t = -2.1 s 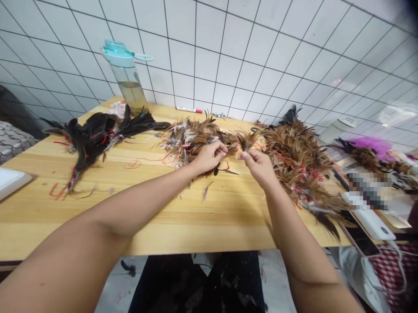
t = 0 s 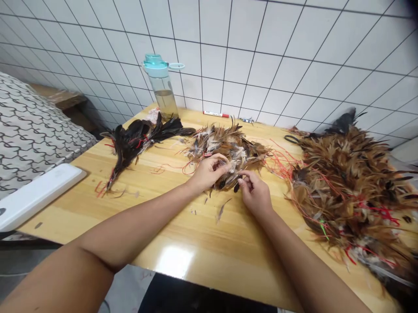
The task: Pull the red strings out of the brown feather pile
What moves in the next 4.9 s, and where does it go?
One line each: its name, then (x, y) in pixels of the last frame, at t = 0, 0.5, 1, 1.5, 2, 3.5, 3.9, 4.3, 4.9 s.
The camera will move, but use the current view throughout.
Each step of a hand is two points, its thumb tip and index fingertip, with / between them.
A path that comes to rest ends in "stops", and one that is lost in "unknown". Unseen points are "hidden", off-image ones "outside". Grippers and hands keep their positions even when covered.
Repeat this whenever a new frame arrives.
left hand: (231, 166)/(229, 165) (235, 177)/(235, 176) (234, 168)/(230, 169) (240, 182)/(234, 177) (237, 183)/(235, 176) (236, 172)/(231, 173) (239, 177)/(232, 180) stops
right hand: (240, 180)/(238, 174) (235, 183)/(232, 183) (242, 176)/(242, 181) (241, 177)/(241, 181) (238, 180)/(237, 183) (232, 184)/(233, 186) (232, 184)/(233, 187) (233, 183)/(233, 184) (236, 182)/(233, 187)

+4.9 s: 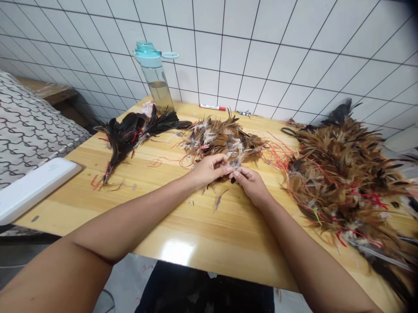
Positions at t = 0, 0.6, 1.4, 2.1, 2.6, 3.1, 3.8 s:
brown feather tuft with grey down: (236, 163) (234, 165) (246, 160) (237, 162) (237, 163) (258, 153) (252, 156)
single grey-brown feather: (219, 199) (219, 199) (226, 197) (231, 166) hidden hidden hidden
left hand: (236, 170)/(231, 170) (234, 173)/(232, 171) (221, 193)/(219, 196) (233, 169)/(229, 166) (231, 170)/(230, 166) (237, 170)/(234, 168) (232, 174)/(233, 171)
right hand: (233, 172)/(230, 178) (229, 176)/(228, 179) (242, 165)/(240, 169) (234, 171)/(232, 175) (231, 173)/(232, 177) (254, 158)/(249, 163) (249, 162)/(248, 168)

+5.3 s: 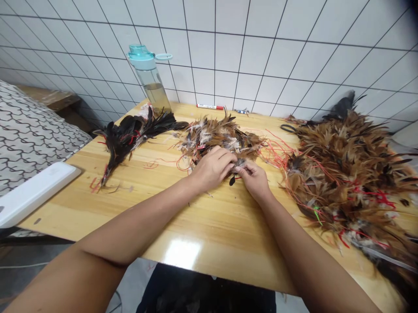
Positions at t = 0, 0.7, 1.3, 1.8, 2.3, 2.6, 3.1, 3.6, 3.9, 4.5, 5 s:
left hand: (233, 164)/(234, 163) (231, 168)/(230, 170) (233, 170)/(232, 167) (234, 169)/(238, 165) (235, 167)/(233, 172) (238, 170)/(232, 171) (237, 162)/(229, 165) (237, 164)/(230, 167) (236, 161)/(228, 165) (238, 163)/(230, 167) (235, 161)/(227, 164)
right hand: (235, 167)/(236, 172) (241, 164)/(242, 171) (234, 170)/(236, 176) (233, 172)/(234, 175) (234, 170)/(235, 177) (233, 172)/(236, 180) (231, 175)/(230, 176) (231, 173)/(231, 176) (232, 172)/(231, 173) (231, 173)/(232, 176) (237, 167)/(232, 168)

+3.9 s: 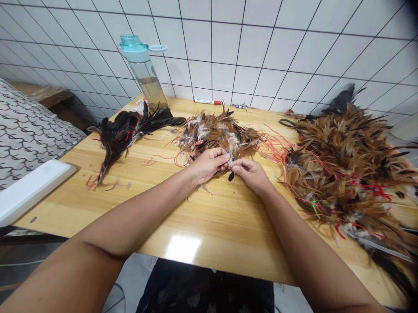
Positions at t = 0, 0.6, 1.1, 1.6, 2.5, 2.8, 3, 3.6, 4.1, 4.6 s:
left hand: (235, 156)/(227, 160) (236, 158)/(228, 162) (234, 156)/(226, 160) (238, 166)/(231, 165) (236, 158)/(231, 160) (237, 159)/(233, 162) (236, 159)/(232, 162) (237, 166)/(230, 167) (239, 164)/(232, 168) (234, 167)/(230, 171)

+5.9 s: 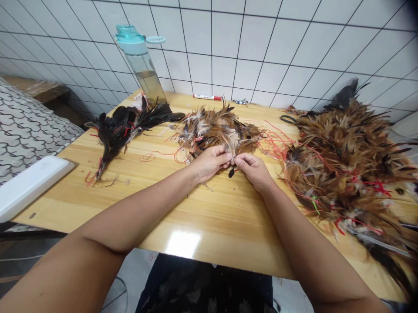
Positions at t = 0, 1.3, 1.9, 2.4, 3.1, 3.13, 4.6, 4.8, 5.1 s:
brown feather tuft with grey down: (239, 149) (237, 151) (253, 139) (250, 140) (248, 141) (248, 141) hidden (252, 138) (249, 138)
left hand: (238, 156)/(231, 158) (236, 159)/(230, 163) (231, 165)/(230, 164) (228, 161)/(232, 162) (230, 165)/(229, 162) (230, 164)/(229, 162) (228, 153)/(232, 152) (235, 162)/(239, 161) (234, 158)/(233, 161)
right hand: (233, 160)/(233, 164) (232, 162)/(232, 168) (249, 148)/(246, 155) (245, 151)/(242, 158) stops

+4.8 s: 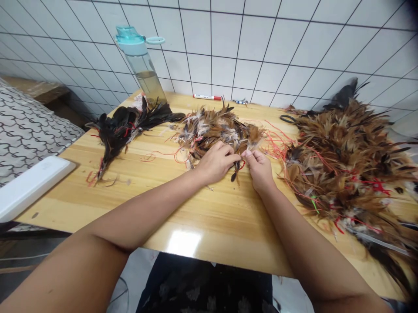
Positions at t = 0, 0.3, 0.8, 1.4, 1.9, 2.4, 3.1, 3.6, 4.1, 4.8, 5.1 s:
brown feather tuft with grey down: (252, 138) (249, 138) (243, 144) (242, 147) (240, 150) (243, 146) (247, 140) (246, 141) (245, 141) (241, 146) (239, 148)
left hand: (235, 162)/(239, 160) (234, 158)/(234, 161) (231, 156)/(230, 157) (232, 158)/(230, 156) (234, 159)/(231, 157) (228, 156)/(228, 158) (228, 157)/(230, 159) (229, 161)/(231, 162) (225, 147)/(228, 143) (234, 154)/(231, 153) (232, 154)/(231, 152)
right hand: (246, 150)/(242, 156) (243, 153)/(240, 159) (239, 157)/(235, 163) (235, 160)/(237, 168) (234, 161)/(234, 167) unknown

